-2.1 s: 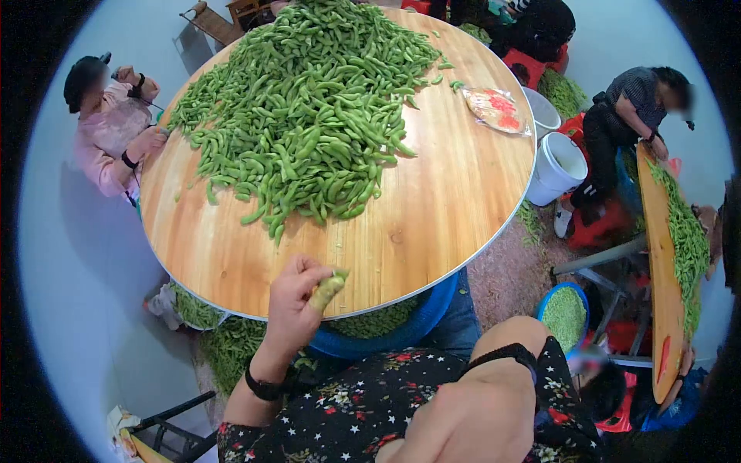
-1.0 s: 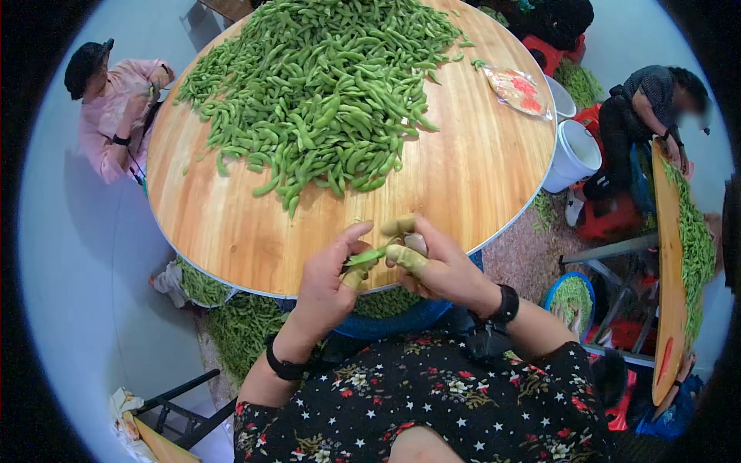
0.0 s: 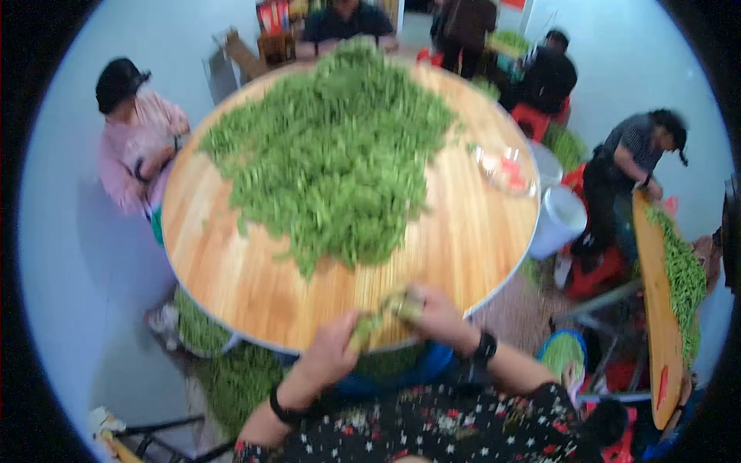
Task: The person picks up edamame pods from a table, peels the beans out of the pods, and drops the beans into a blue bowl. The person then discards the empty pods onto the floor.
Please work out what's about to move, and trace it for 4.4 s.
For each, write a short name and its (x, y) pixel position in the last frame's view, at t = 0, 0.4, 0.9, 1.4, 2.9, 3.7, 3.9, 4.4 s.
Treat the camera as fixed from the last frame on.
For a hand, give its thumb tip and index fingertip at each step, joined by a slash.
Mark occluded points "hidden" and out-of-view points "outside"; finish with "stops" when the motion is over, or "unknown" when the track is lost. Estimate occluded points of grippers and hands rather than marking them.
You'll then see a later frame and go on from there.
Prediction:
green edamame pod: (377, 317) (367, 324) (366, 362) (289, 389) hidden hidden hidden hidden
green edamame pod: hidden hidden hidden hidden hidden hidden (383, 289) (390, 308)
left hand: (369, 331)/(368, 315) (358, 343)/(363, 328) (358, 376)/(364, 366) (300, 399)/(291, 387) (323, 216)/(319, 215) (331, 248)/(340, 229) (370, 310)/(387, 280) (379, 319)/(386, 294)
right hand: (393, 304)/(384, 306) (372, 321)/(370, 309) (367, 360)/(365, 356) (371, 365)/(372, 358) (418, 348)/(400, 350) (404, 312)/(387, 304) (397, 302)/(380, 293) (404, 321)/(396, 322)

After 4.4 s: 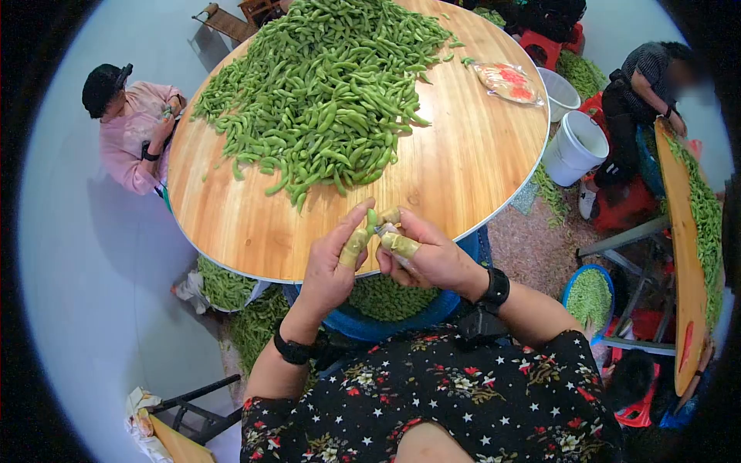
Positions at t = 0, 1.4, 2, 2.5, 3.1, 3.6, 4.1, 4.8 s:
green edamame pod: (372, 221) (381, 261) (371, 223) (375, 240) (339, 215) hidden hidden hidden
left hand: (361, 235)/(369, 208) (374, 278)/(374, 262) (362, 239)/(364, 222) (361, 245)/(372, 231) (344, 217)/(352, 209) (279, 326)/(281, 311) (322, 125)/(318, 117) (369, 217)/(370, 196)
right hand: (386, 234)/(380, 237) (391, 267)/(386, 273) (381, 223)/(383, 206) (385, 239)/(400, 227) (380, 244)/(376, 234) (386, 299)/(385, 290) (375, 223)/(365, 209) (377, 202)/(368, 213)

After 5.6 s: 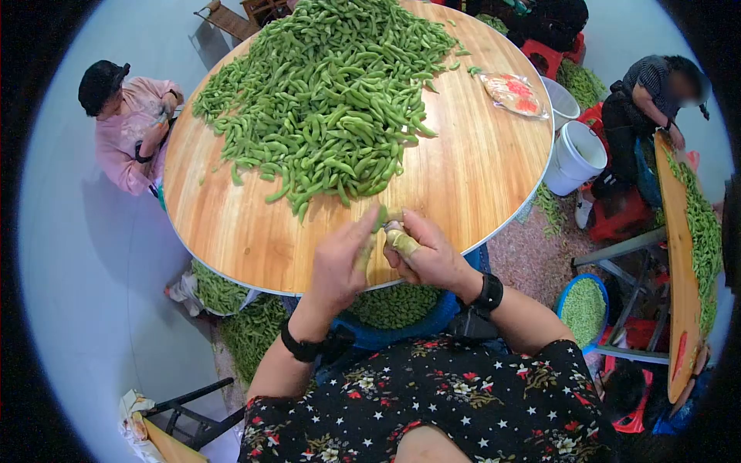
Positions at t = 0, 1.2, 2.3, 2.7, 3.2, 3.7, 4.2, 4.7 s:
green edamame pod: (380, 219) (373, 224) (375, 221) (377, 220) (381, 224) (387, 256) (382, 273) (379, 266)
left hand: (369, 236)/(375, 205) (366, 238)/(371, 223) (366, 250)/(370, 222) (368, 245)/(370, 223) (372, 247)/(373, 233) (378, 272)/(378, 260) (370, 288)/(375, 271) (377, 279)/(378, 263)
right hand: (390, 232)/(388, 238) (392, 232)/(398, 224) (384, 241)/(384, 251) (382, 230)/(374, 237) (384, 220)/(386, 212) (387, 263)/(387, 246) (395, 278)/(393, 265) (390, 266)/(390, 261)

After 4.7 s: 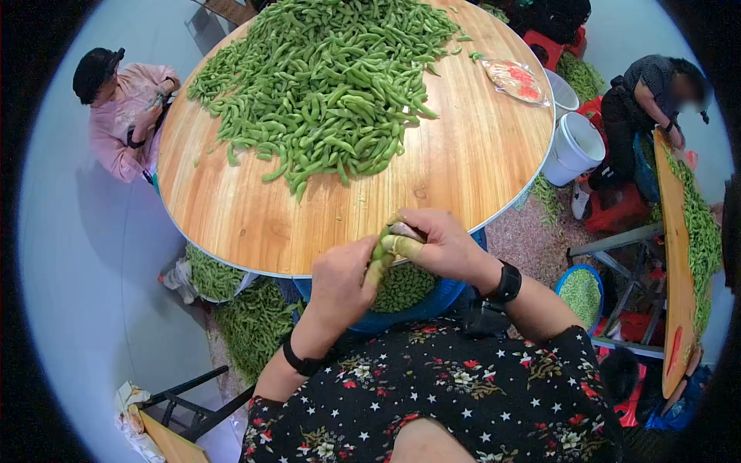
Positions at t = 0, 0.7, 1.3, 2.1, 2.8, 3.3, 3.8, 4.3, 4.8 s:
green edamame pod: hidden hidden hidden hidden hidden (386, 189) (379, 194) (384, 204) (382, 210)
left hand: (378, 258)/(379, 242) (379, 266)/(380, 257) (372, 254)/(365, 250) (322, 161)/(321, 148) (336, 126)/(336, 118) (379, 206)/(379, 189) (374, 216)/(373, 188) (376, 225)/(378, 196) (378, 229)/(376, 218)
right hand: (392, 245)/(391, 240) (398, 236)/(392, 244) (386, 239)/(390, 241) (380, 204)/(374, 196) (387, 195)/(377, 194) (394, 199)/(384, 200) (393, 214)/(382, 208) (393, 218)/(380, 212) (391, 221)/(383, 226)

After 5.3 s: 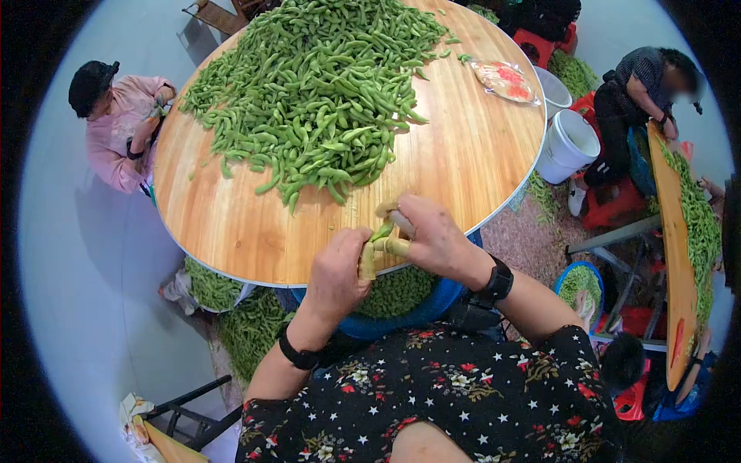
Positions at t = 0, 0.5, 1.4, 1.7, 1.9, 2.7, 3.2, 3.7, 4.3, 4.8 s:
green edamame pod: (381, 233) (394, 287) (389, 286) (325, 337) hidden hidden hidden hidden hidden hidden
green edamame pod: hidden hidden hidden hidden hidden (370, 238) (375, 262) (383, 260) (393, 263) hidden
left hand: (371, 252)/(369, 233) (388, 295)/(387, 278) (381, 306)/(387, 286) (314, 343)/(319, 327) (307, 266)/(312, 246) (356, 254)/(361, 235) (360, 276)/(369, 262) (372, 268)/(373, 246) (385, 268)/(386, 253) (350, 274)/(366, 246)
right hand: (385, 232)/(387, 205) (408, 285)/(407, 271) (403, 276)/(395, 267) (405, 297)/(391, 292) (382, 276)/(365, 266) (389, 252)/(384, 233) (397, 268)/(393, 257) (383, 251)/(384, 250) (393, 254)/(390, 256) (390, 266)/(392, 278)

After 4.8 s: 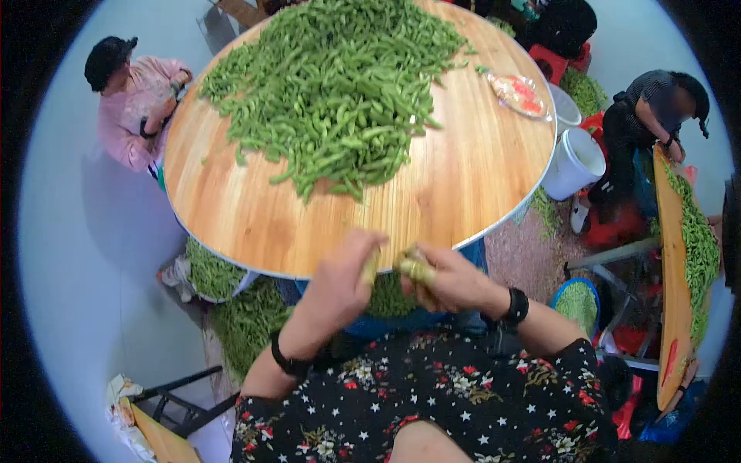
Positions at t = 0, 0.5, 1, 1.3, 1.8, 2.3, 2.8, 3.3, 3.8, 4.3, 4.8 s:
green edamame pod: hidden hidden hidden hidden (391, 266) (385, 251) (395, 261) (396, 287) (399, 291) (402, 296) (405, 300)
left hand: (362, 267)/(380, 241) (365, 309)/(367, 298) (383, 299)/(388, 292) (383, 298)/(389, 284) (384, 275)/(383, 264) (375, 265)/(375, 252) (375, 273)/(387, 261) (387, 300)/(391, 289) (353, 321)/(358, 314) (390, 298)/(394, 292) (397, 301)/(398, 290)
right hand: (402, 262)/(402, 275) (439, 273)/(425, 280) (438, 275)/(424, 279) (436, 281)/(421, 282) (417, 273)/(408, 275) (412, 269)/(406, 252) (402, 260)/(402, 272) (397, 288)/(398, 290) (413, 287)/(407, 280) (432, 287)/(427, 285) (408, 292)/(403, 288)

